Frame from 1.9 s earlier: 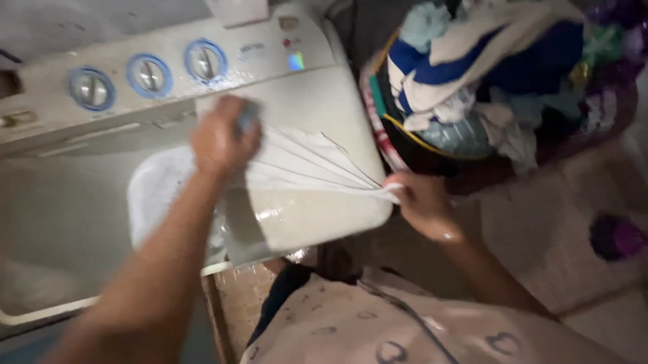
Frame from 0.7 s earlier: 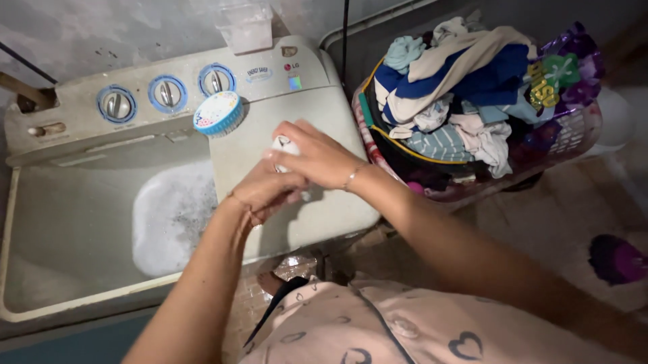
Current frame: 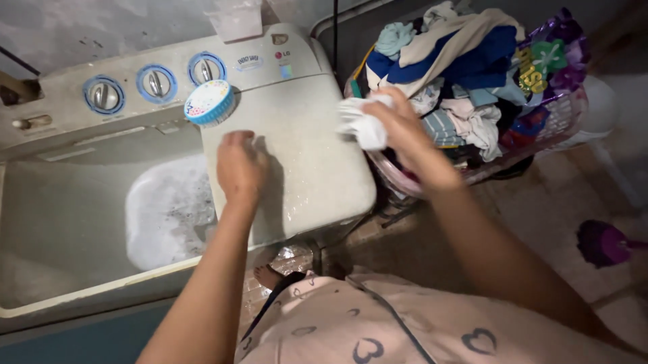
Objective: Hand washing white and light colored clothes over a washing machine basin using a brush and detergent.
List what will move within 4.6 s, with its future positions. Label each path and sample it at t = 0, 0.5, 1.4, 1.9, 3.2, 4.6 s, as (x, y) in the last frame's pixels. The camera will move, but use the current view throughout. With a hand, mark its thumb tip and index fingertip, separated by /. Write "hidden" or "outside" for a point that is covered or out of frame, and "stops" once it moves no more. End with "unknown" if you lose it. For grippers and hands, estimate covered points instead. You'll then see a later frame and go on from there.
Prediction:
small white garment: (364, 121) (489, 84) (402, 125) stops
bundle of wet white clothes: hidden hidden hidden hidden (10, 214) (1, 203)
left hand: (263, 148)/(256, 138) (352, 202)/(346, 166) (300, 216)/(301, 185) (180, 233)/(178, 233) (13, 210)/(31, 202) (130, 186)/(133, 182)
right hand: (366, 106)/(370, 95) (488, 95)/(497, 81) (422, 130)/(424, 119) (231, 212)/(231, 169) (45, 213)/(14, 182) outside/(19, 204)

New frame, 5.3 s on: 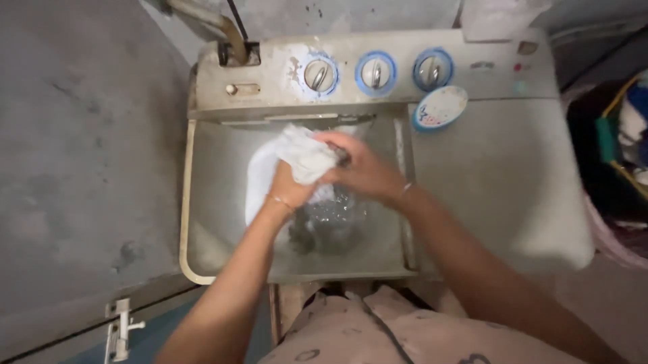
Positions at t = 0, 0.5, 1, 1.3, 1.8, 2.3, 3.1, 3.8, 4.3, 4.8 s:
bundle of wet white clothes: (307, 155) (337, 176) (330, 193) (299, 208) (263, 224) (359, 222) outside outside stops
white camisole: hidden hidden hidden hidden hidden hidden hidden outside (559, 214) (586, 189)
left hand: (327, 165)/(326, 152) (339, 155)/(346, 148) (265, 213)/(227, 165) (323, 205)/(315, 199) (292, 210)/(282, 178) (343, 204)/(310, 158) (496, 140)/(509, 82) (643, 157)/(627, 135) (509, 225)/(514, 209) (543, 173)/(528, 172)
right hand: (320, 181)/(312, 140) (358, 130)/(330, 120) (346, 139)/(311, 125) (291, 144)/(280, 141) (230, 144)/(243, 140) (308, 139)/(309, 120) (612, 112)/(608, 104) outside (623, 232)/(621, 224) outside

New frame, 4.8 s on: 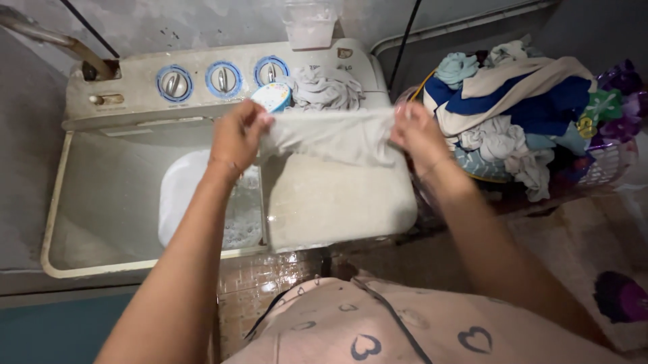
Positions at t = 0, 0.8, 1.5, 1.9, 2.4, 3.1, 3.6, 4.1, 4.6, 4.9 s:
white camisole: (332, 135) (324, 162) (328, 136) (354, 130) (359, 119) (345, 140) (333, 180) stops
clear plastic detergent container: (310, 26) (310, 26) (310, 26) (310, 26) (310, 26) (310, 26) (310, 26) (309, 30) (311, 58) (313, 128)
left hand: (269, 117)/(265, 119) (269, 161)/(259, 148) (238, 109)/(231, 107) (279, 111)/(273, 96) (298, 112)/(324, 128) (298, 156)/(284, 158) (333, 193)/(327, 159) (289, 6)/(283, 27) (291, 65)/(284, 30) (290, 144)/(292, 98)
right hand: (397, 114)/(398, 112) (386, 187)/(389, 182) (411, 126)/(393, 122) (405, 71)/(363, 82) (430, 36)/(330, 69) (404, 146)/(403, 142) (350, 193)/(351, 159) (346, 165)/(354, 147) (352, 163)/(360, 144) (365, 160)/(368, 142)

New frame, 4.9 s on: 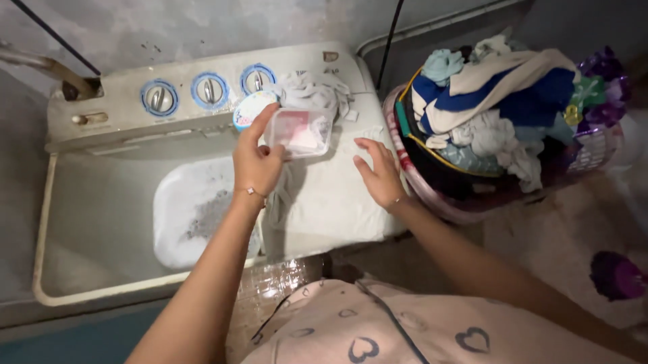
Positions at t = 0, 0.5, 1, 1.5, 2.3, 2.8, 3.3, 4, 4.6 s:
blue scrub brush: (253, 109) (253, 109) (253, 109) (253, 109) (271, 131) (344, 196) (280, 194) (273, 158) (266, 155)
clear plastic detergent container: (300, 132) (292, 140) (288, 128) (281, 36) (307, 53) stops
left hand: (277, 150)/(275, 104) (270, 155)/(268, 112) (270, 144)/(255, 110) (256, 31)/(251, 31) (283, 134)/(260, 119) (352, 200)/(348, 193) (290, 191)/(284, 171) (281, 160)/(277, 147) (272, 162)/(263, 144)
right hand: (356, 160)/(357, 141) (352, 177)/(350, 154) (350, 177)/(351, 150) (315, 214)/(307, 181) (370, 235)/(363, 212) (370, 223)/(372, 216) (376, 221)/(379, 215) (374, 217)/(376, 214) (358, 174)/(363, 163)

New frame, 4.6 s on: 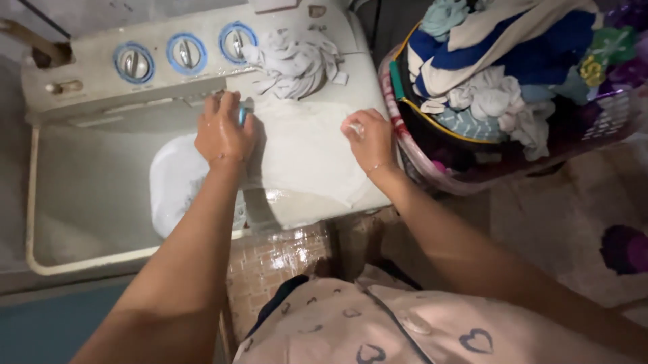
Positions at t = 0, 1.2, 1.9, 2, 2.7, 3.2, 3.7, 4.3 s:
blue scrub brush: (241, 115) (356, 167) (222, 91) (184, 65) (269, 122) (317, 158) (287, 106) (303, 96)
white camisole: (304, 157) (275, 139) (292, 125) (285, 90) (317, 142) (333, 160) stops
left hand: (250, 124)/(239, 103) (292, 134)/(287, 116) (240, 116)/(246, 99) (215, 84)/(214, 65) (290, 133)/(279, 109) (296, 146)/(292, 125) (298, 123)/(290, 100) (311, 105)/(309, 80)
right hand: (343, 135)/(349, 123) (358, 176)/(364, 175) (336, 93)/(337, 72) (338, 55)/(334, 22) (369, 189)/(355, 181) (387, 192)/(370, 192) (392, 187)/(376, 192) (399, 195)/(382, 195)

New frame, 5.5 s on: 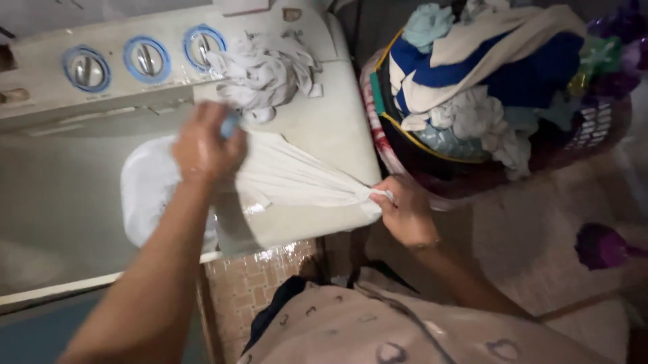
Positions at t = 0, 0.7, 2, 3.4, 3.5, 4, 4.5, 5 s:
blue scrub brush: (228, 126) (220, 130) (220, 130) (220, 130) (220, 130) (217, 110) (225, 127) (220, 159)
white camisole: (289, 174) (343, 130) (378, 31) (455, 8) (455, 8) (455, 8) (455, 8) hidden
pale grayish-white garment: hidden hidden hidden (286, 74) (291, 119) (298, 120) (341, 75) (327, 49)
left hand: (261, 143)/(253, 119) (307, 163)/(315, 124) (330, 132)/(312, 93) (200, 17)/(201, 5) (193, 93)/(196, 63) (234, 130)/(206, 99) (244, 146)/(265, 107) (235, 166)/(260, 106)
right hand: (374, 195)/(379, 191) (390, 111)/(388, 95) outside (318, 11)/outside (339, 69)/(344, 56) (348, 123)/(354, 140) outside outside

